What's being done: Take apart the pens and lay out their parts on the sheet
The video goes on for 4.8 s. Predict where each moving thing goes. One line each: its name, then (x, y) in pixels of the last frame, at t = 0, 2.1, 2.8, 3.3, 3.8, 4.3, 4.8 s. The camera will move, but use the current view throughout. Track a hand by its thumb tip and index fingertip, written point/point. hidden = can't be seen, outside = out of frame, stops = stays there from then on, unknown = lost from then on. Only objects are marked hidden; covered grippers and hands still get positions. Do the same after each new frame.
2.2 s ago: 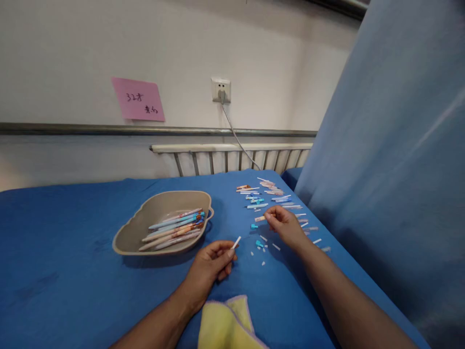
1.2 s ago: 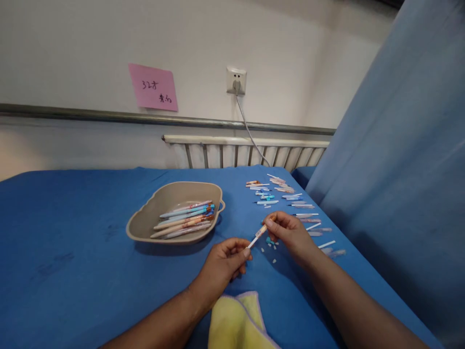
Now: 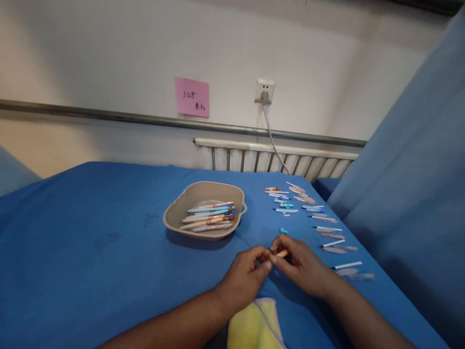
peach pen: (272, 257) (263, 256) (259, 253) (272, 246) (271, 246) (271, 242) (275, 248)
peach upper pen barrel: (281, 254) (270, 241) (266, 240) (281, 230) (282, 230) (280, 229) (284, 233)
left hand: (273, 263)/(274, 267) (253, 237)/(264, 245) (253, 234)/(267, 245) (266, 242)/(275, 260) (267, 243)/(273, 263) (269, 246)/(267, 261) (277, 258)/(266, 262)
right hand: (273, 258)/(275, 257) (263, 257)/(258, 252) (258, 258)/(252, 247) (277, 233)/(273, 239) (274, 234)/(272, 241) (285, 229)/(274, 228) (278, 233)/(283, 240)

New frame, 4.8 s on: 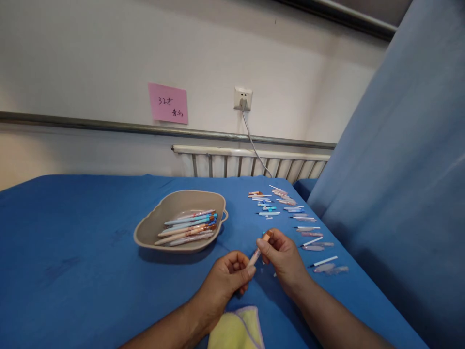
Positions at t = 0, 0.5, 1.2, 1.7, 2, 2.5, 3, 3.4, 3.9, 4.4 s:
peach pen: (255, 257) (244, 246) (253, 253) (252, 254) (252, 255) (252, 254) (250, 262) (249, 265) (250, 266) (203, 218)
peach upper pen barrel: (264, 241) (248, 230) (260, 247) (258, 247) (258, 249) (258, 249) (258, 247) (257, 251) (258, 251) (211, 210)
teal pen cap: hidden (272, 252) (269, 234) (266, 236) (266, 237) (266, 237) (266, 234) (265, 236) (266, 238) (222, 200)
left hand: (257, 268)/(248, 273) (248, 252)/(248, 249) (253, 259)/(251, 267) (253, 260)/(251, 267) (252, 261)/(251, 268) (253, 261)/(251, 266) (253, 258)/(256, 267) (254, 259)/(256, 268) (256, 262)/(255, 269) (207, 226)/(206, 227)
right hand: (257, 241)/(263, 248) (282, 224)/(284, 227) (275, 228)/(270, 224) (269, 235)/(268, 231) (268, 236)/(266, 237) (269, 232)/(263, 239) (274, 229)/(261, 226) (267, 233)/(260, 231) (275, 228)/(263, 228) (272, 229)/(262, 231)

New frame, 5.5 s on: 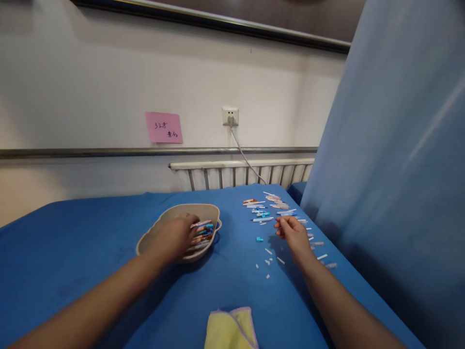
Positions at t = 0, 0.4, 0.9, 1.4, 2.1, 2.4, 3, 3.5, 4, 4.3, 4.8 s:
bunch of loose pen parts: (258, 210) (258, 210) (258, 210) (256, 212) (258, 233) (257, 246) (259, 242) stops
left hand: (201, 230)/(200, 228) (249, 267)/(255, 267) (247, 257)/(252, 260) (246, 258)/(250, 260) (248, 255)/(250, 258) (247, 252)/(249, 256) (246, 249)/(248, 252) (247, 252)/(258, 245) (247, 250)/(255, 248) (245, 246)/(251, 245) (245, 246)/(249, 243)
right hand: (280, 217)/(277, 221) (273, 226)/(273, 228) (262, 218)/(259, 218) (249, 206)/(245, 204) (254, 224)/(254, 228) (255, 235)/(257, 243) (253, 230)/(253, 225) (271, 239)/(269, 238) (269, 250)/(269, 249) (272, 243)/(272, 243) (279, 273)/(277, 267)

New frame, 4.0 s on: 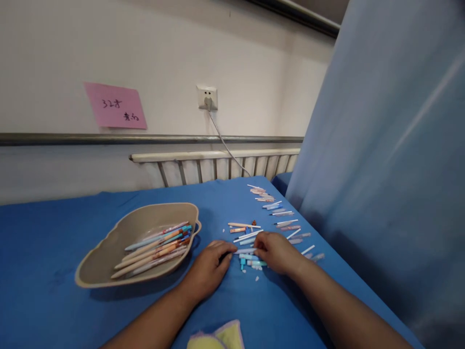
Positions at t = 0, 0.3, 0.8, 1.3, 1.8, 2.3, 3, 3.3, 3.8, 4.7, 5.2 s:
turquoise upper pen barrel: (256, 263) (256, 263) (257, 269) (252, 257) (243, 259) (229, 241) stops
left hand: (232, 255)/(241, 252) (230, 252)/(237, 249) (229, 251)/(234, 247) (234, 254)/(238, 249) (242, 263)/(249, 260) (234, 247)/(228, 245) (230, 244)/(227, 240) (230, 244)/(229, 240) (231, 243)/(227, 242) stops
right hand: (257, 252)/(257, 251) (260, 243)/(260, 244) (269, 277)/(267, 270) (266, 263)/(264, 262) (258, 252)/(258, 255) (265, 254)/(262, 254) (265, 261)/(261, 261) (267, 251)/(266, 252) (263, 249)/(262, 250) (260, 245)/(260, 244) (260, 251)/(259, 248)

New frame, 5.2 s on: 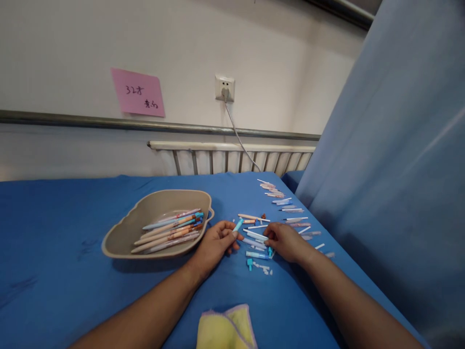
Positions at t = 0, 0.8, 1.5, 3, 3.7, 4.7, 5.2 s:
turquoise upper pen barrel: (238, 227) (235, 227) (251, 247) (247, 252) stops
white pen refill: (256, 236) (256, 239) (273, 213) (267, 217) (277, 217) (268, 227) (262, 236)
pale lavender lower pen barrel: (253, 243) (253, 243) hidden (252, 244) (238, 231) (248, 263) (245, 268)
left hand: (242, 233)/(238, 231) (237, 229)/(237, 233) (248, 248)/(255, 244) (245, 247)/(250, 245) (241, 230)/(240, 230) (260, 256)/(264, 257) (257, 251)/(262, 255)
right hand: (267, 243)/(266, 239) (264, 244)/(266, 243) (271, 223)/(272, 224) (268, 227)/(270, 231) (277, 214)/(270, 220) (267, 227)/(271, 205) (264, 230)/(261, 220)

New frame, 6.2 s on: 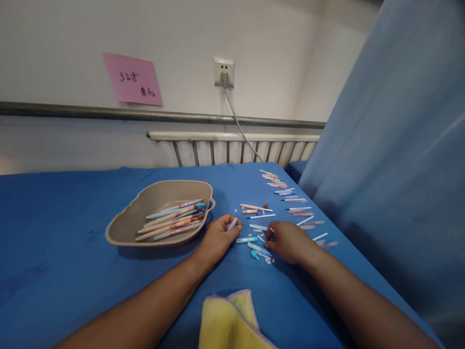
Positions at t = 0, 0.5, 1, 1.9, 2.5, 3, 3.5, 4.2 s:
white pen refill: (272, 231) (270, 230) (269, 233) (267, 216) (264, 217) (263, 218) (265, 219) (270, 215)
pale lavender lower pen barrel: (232, 225) (232, 225) (240, 238) (229, 223) (230, 223) (229, 223) (232, 230) (236, 231)
left hand: (245, 226)/(241, 229) (246, 227)/(243, 230) (255, 242)/(255, 246) (246, 226)/(241, 226) (246, 226)/(244, 227) (245, 223)/(243, 227) (246, 230)/(247, 229) (249, 235)/(249, 231)
right hand: (267, 244)/(269, 240) (270, 235)/(269, 239) (257, 242)/(259, 246) (285, 200)/(273, 213) (273, 206)/(266, 216) (268, 212)/(260, 218) (260, 216)/(258, 221) (265, 212)/(265, 216)

